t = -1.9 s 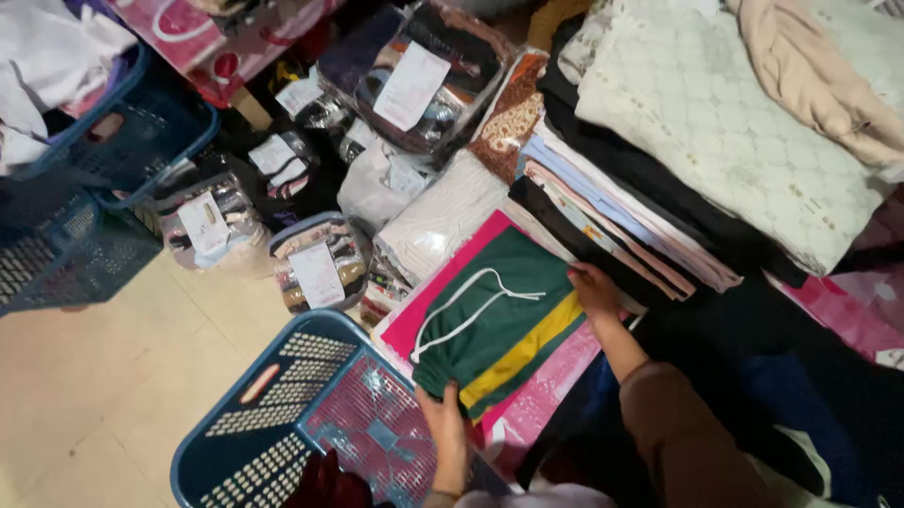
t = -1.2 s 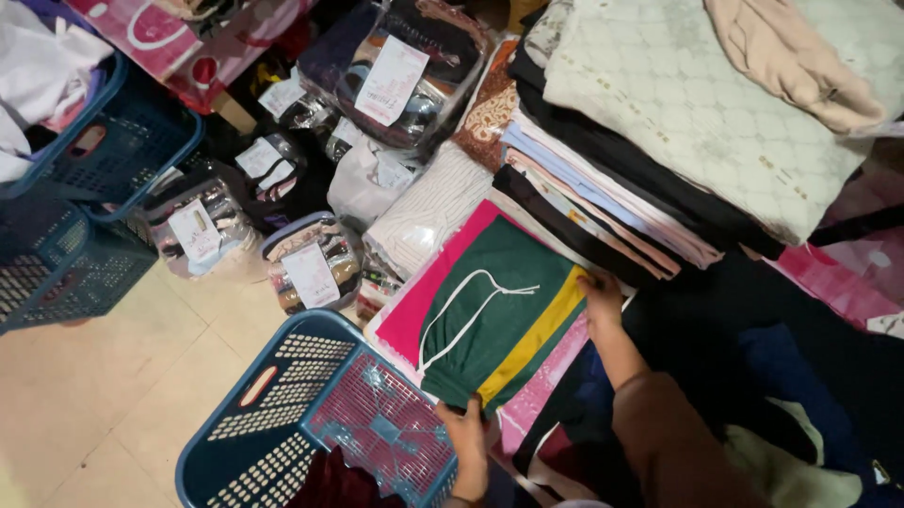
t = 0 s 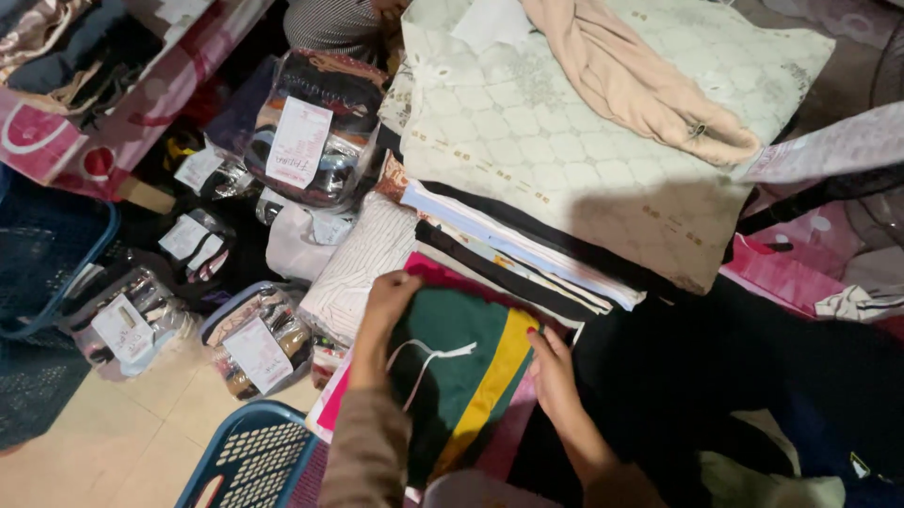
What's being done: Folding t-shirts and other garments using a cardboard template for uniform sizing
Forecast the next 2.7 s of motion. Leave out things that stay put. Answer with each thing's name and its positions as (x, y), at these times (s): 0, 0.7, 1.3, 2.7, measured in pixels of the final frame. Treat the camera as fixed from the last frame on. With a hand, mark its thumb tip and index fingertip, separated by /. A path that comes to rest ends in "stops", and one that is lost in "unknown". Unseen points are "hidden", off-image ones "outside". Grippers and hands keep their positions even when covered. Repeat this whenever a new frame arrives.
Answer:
green shorts with yellow stripe: (462, 374) (469, 358) (471, 366) (436, 380)
left hand: (418, 283)/(415, 288) (421, 280)/(421, 261) (426, 276)/(407, 277) (376, 430)/(343, 430)
right hand: (520, 323)/(529, 313) (518, 349)/(519, 324) (513, 351)/(527, 323) (504, 352)/(506, 349)

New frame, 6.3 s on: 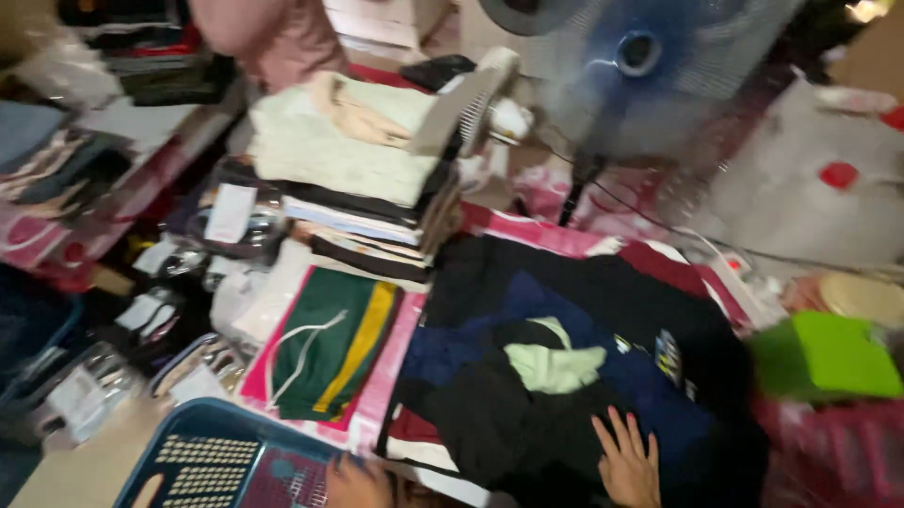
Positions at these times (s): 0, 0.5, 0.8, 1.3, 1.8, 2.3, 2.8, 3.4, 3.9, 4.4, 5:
navy blue garment: (565, 332) (565, 332) (565, 332) (565, 332) (722, 287) (709, 289) (752, 361) (445, 377) outside outside outside
black shorts with pale green pockets: (530, 402) (541, 407) (539, 408) (467, 405) (465, 368) (465, 368) (465, 368) (465, 368) (465, 368) (465, 391) outside
left hand: (366, 452)/(347, 452) (503, 379)/(471, 369) (461, 377)/(478, 370) (378, 376)/(388, 364) (592, 365)/(580, 323) (496, 216)/(500, 210) (576, 433)/(608, 380) (335, 434)/(325, 394) outside outside (383, 452)/(399, 427)
right hand: (605, 463)/(597, 415) (612, 475)/(615, 456) (596, 411)/(597, 386) (630, 361)/(625, 360) (900, 219)/(874, 204) outside outside (703, 316)/(666, 268) (532, 381)/(531, 373) (494, 403)/(501, 395) outside

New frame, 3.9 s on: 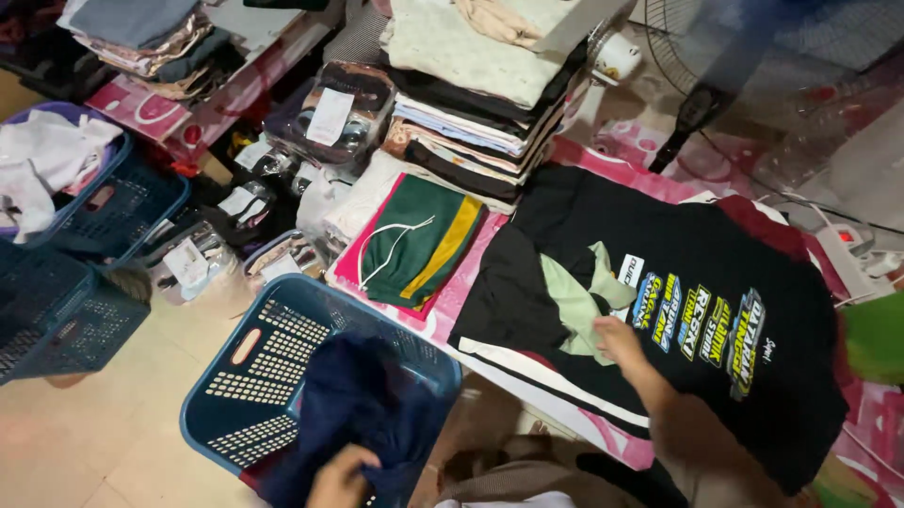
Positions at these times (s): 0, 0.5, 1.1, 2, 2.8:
navy blue garment: (353, 416) (348, 391) stops
black shorts with pale green pockets: (544, 303) (542, 306) (494, 371) (435, 362) (540, 381)
left hand: (362, 482)/(375, 462) (438, 463)/(435, 450) (455, 345)/(470, 328) (384, 371)/(380, 345) (528, 369)/(509, 313)
right hand: (592, 325)/(592, 317) (552, 336)/(559, 331) (528, 407)/(526, 397) (495, 326)/(481, 309) (602, 354)/(586, 320)

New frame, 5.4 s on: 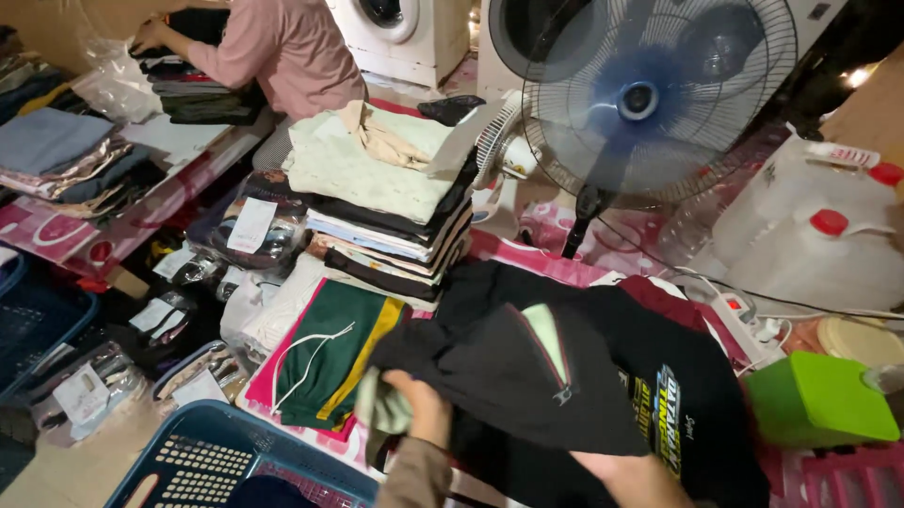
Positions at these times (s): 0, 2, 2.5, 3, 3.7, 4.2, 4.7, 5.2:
black shorts with pale green pockets: (516, 378) (456, 354) (501, 325) (436, 330) (424, 313) (394, 288) (419, 292) (391, 283)
left hand: (385, 374)/(402, 357) (449, 346)/(450, 345) (380, 364)/(390, 364) (351, 354)/(344, 340) (328, 339)/(327, 285) (329, 286)/(326, 271) (387, 236)/(371, 193) (386, 251)/(388, 170)

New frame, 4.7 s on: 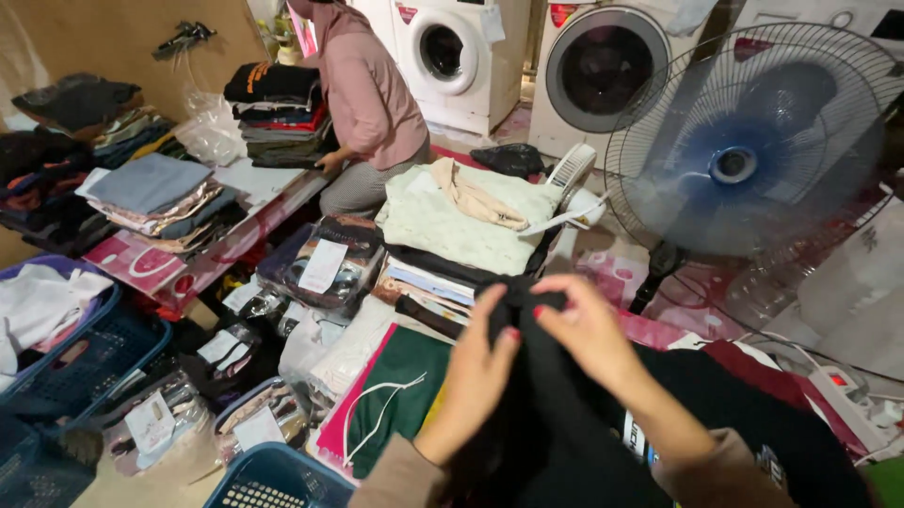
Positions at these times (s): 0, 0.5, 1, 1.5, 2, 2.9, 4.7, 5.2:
black shorts with pale green pockets: (544, 402) (532, 403) (622, 408) (604, 385) (640, 436) outside hidden hidden
left hand: (515, 337)/(496, 285) (522, 360)/(531, 270) (486, 439)/(476, 445) (445, 360)/(449, 350) (468, 341)/(472, 354) (538, 462)/(536, 476) unknown
right hand: (544, 317)/(537, 286) (544, 354)/(536, 273) (726, 290)/(728, 256) (769, 344)/(762, 308) (841, 382)/(819, 369) outside/(619, 492) unknown

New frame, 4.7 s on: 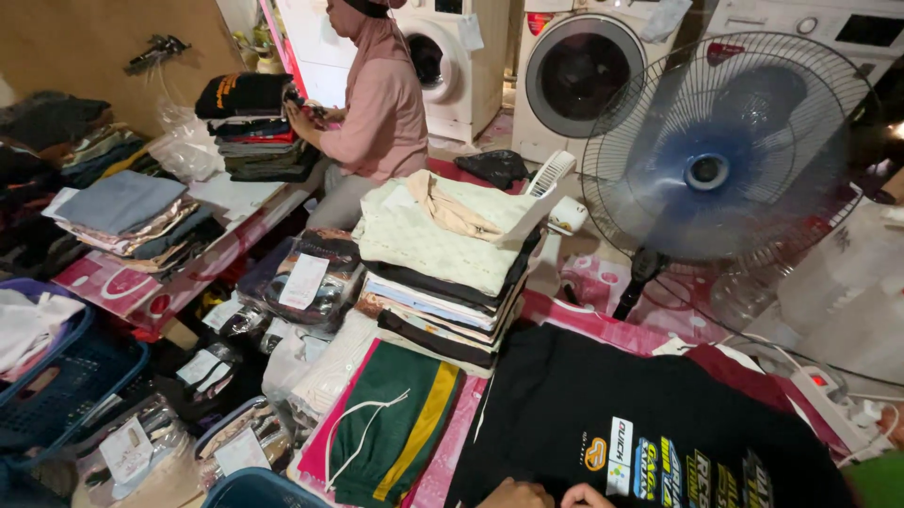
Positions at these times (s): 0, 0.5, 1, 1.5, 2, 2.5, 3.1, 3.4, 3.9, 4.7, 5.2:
black shorts with pale green pockets: hidden hidden (495, 484) (459, 423) (505, 412) (618, 484) (610, 489) outside (647, 399) (596, 487) (586, 474)

